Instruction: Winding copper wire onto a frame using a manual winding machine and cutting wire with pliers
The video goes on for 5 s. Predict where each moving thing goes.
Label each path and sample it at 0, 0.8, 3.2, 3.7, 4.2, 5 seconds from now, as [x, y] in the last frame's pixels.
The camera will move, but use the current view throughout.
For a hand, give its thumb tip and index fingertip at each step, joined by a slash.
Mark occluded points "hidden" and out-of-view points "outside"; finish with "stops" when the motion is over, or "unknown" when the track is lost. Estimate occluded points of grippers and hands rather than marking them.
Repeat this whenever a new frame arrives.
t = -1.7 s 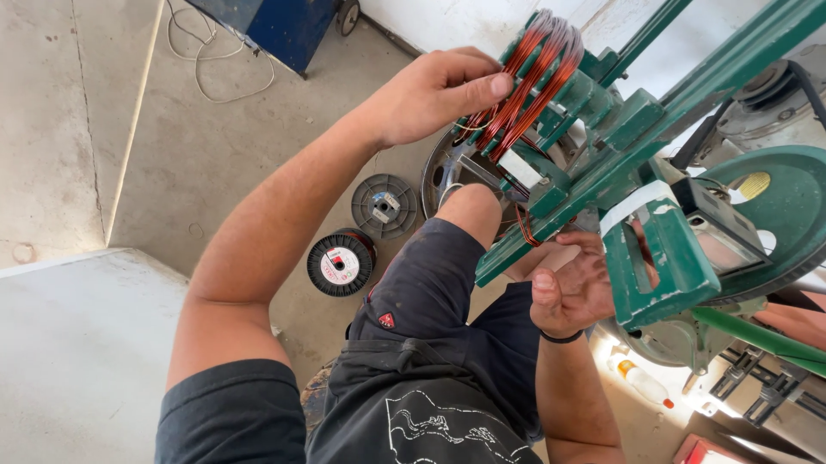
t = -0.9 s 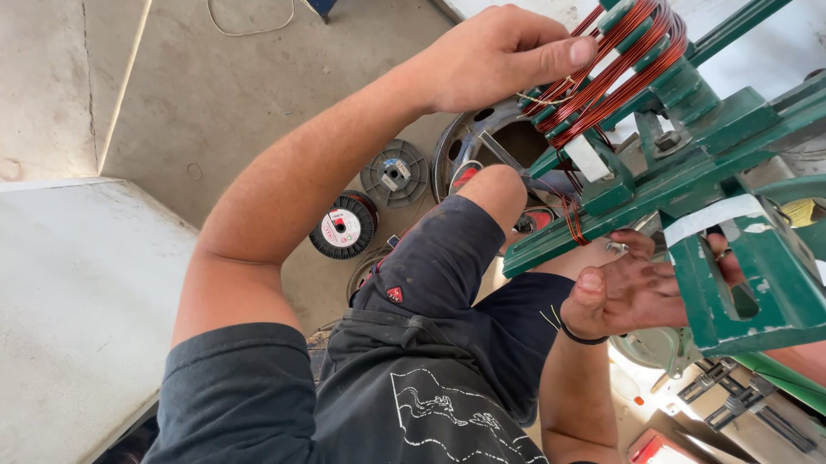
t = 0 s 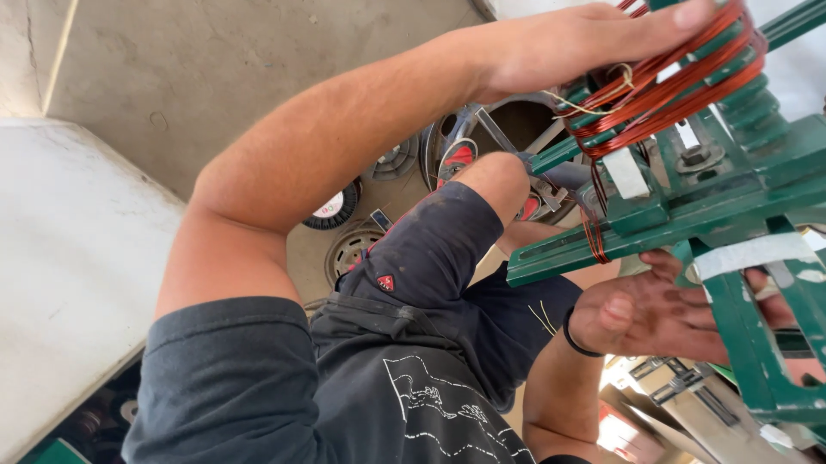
green winding frame: [723, 200] [699, 194] [682, 224] [687, 225] [686, 212] [694, 205]
copper wire coils: [671, 80] [684, 62] hidden hidden [586, 124] [617, 120]
left hand: [689, 19]/[669, 96] [685, 102]/[606, 105] unknown
right hand: [629, 299]/[752, 338] [627, 306]/[675, 301] [561, 220]/[599, 199] [549, 224]/[562, 201] [549, 214]/[555, 200] [547, 203]/[561, 183]

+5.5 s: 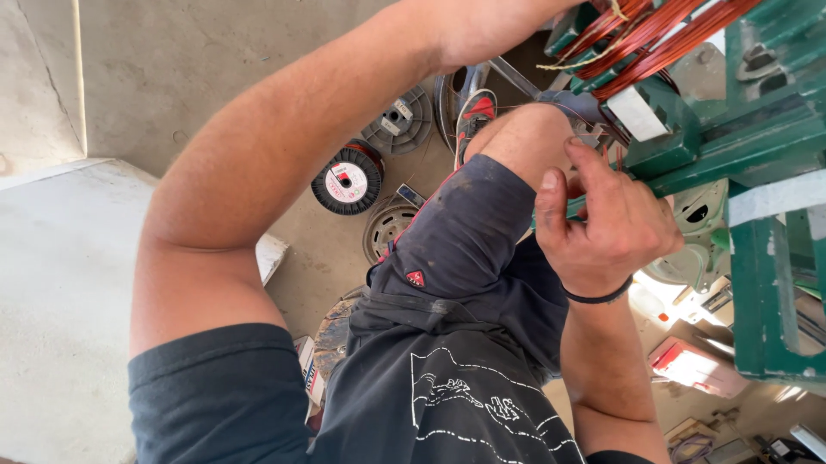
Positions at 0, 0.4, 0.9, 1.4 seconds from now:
green winding frame: [742, 148] [730, 156] [697, 160] [676, 166]
copper wire coils: [645, 41] [675, 39] [657, 45] [631, 50]
left hand: outside/[598, 17] [617, 15]/[638, 22] [617, 32]/[636, 29] [597, 47]/[591, 51]
right hand: [559, 172]/[576, 144] [553, 173]/[569, 148] [541, 167]/[554, 146] [533, 167]/[546, 146]

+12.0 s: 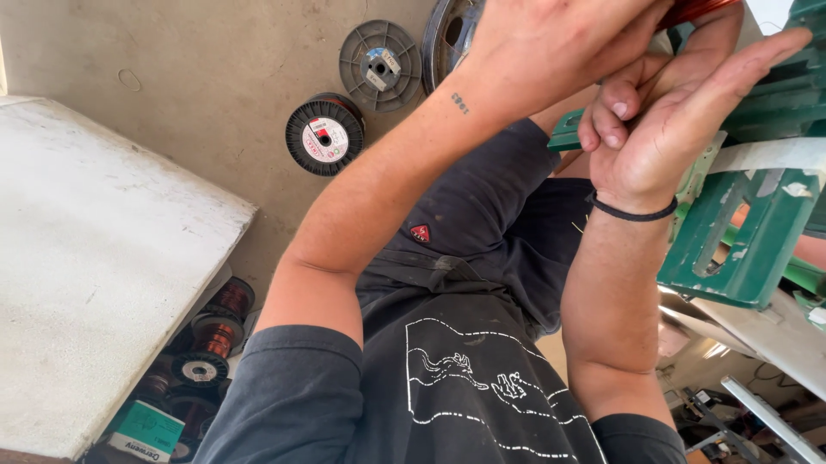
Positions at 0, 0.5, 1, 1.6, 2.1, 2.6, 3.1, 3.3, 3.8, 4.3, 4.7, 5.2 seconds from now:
pale yellow tie string: hidden hidden hidden [673, 26] [710, 17] outside outside outside outside outside outside outside
right hand: [780, 68]/outside [793, 69]/outside [784, 68]/outside [756, 69]/outside [661, 57]/outside [682, 95]/outside outside outside outside outside outside outside

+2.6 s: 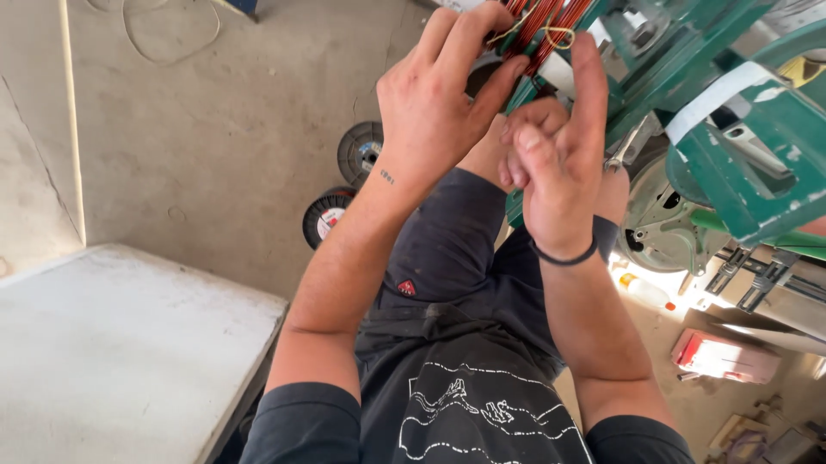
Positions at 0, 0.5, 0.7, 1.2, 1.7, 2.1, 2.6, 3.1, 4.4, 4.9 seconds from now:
pale yellow tie string: [556, 37] [560, 19] outside outside outside outside outside outside outside outside
left hand: [520, 50]/[505, 25] [508, 30]/[501, 31] [500, 26]/[490, 30] outside [564, 2]/outside outside [542, 0]/[547, 2] outside outside outside
right hand: [526, 130]/[588, 44] [573, 26]/[588, 22] [609, 5]/[604, 17] outside outside outside outside outside outside outside

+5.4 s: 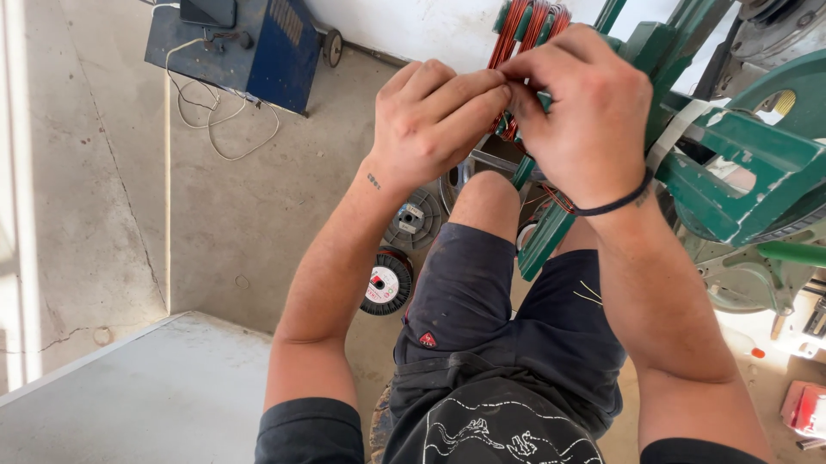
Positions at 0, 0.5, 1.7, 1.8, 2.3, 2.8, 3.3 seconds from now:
green winding frame: [648, 90] [648, 90] [541, 163] [540, 169] [534, 180] [516, 183] [516, 183]
copper wire coils: [527, 39] [527, 39] [547, 156] [551, 161] [547, 170] [658, 204] [658, 204]
bunch of yellow tie strings: [589, 294] [589, 294] [627, 327] [625, 328] [628, 325] [632, 316] [631, 317]
left hand: [494, 93]/[502, 90] [487, 103]/[494, 119] [506, 265]/[522, 270] [510, 260]/[527, 263] [535, 234]/[546, 217] [566, 283]/[577, 276] [612, 319]/[622, 316]
right hand: [514, 80]/[506, 69] [535, 30]/[545, 28] [635, 338]/[640, 335] [636, 335]/[641, 334] [640, 334]/[645, 334] stops

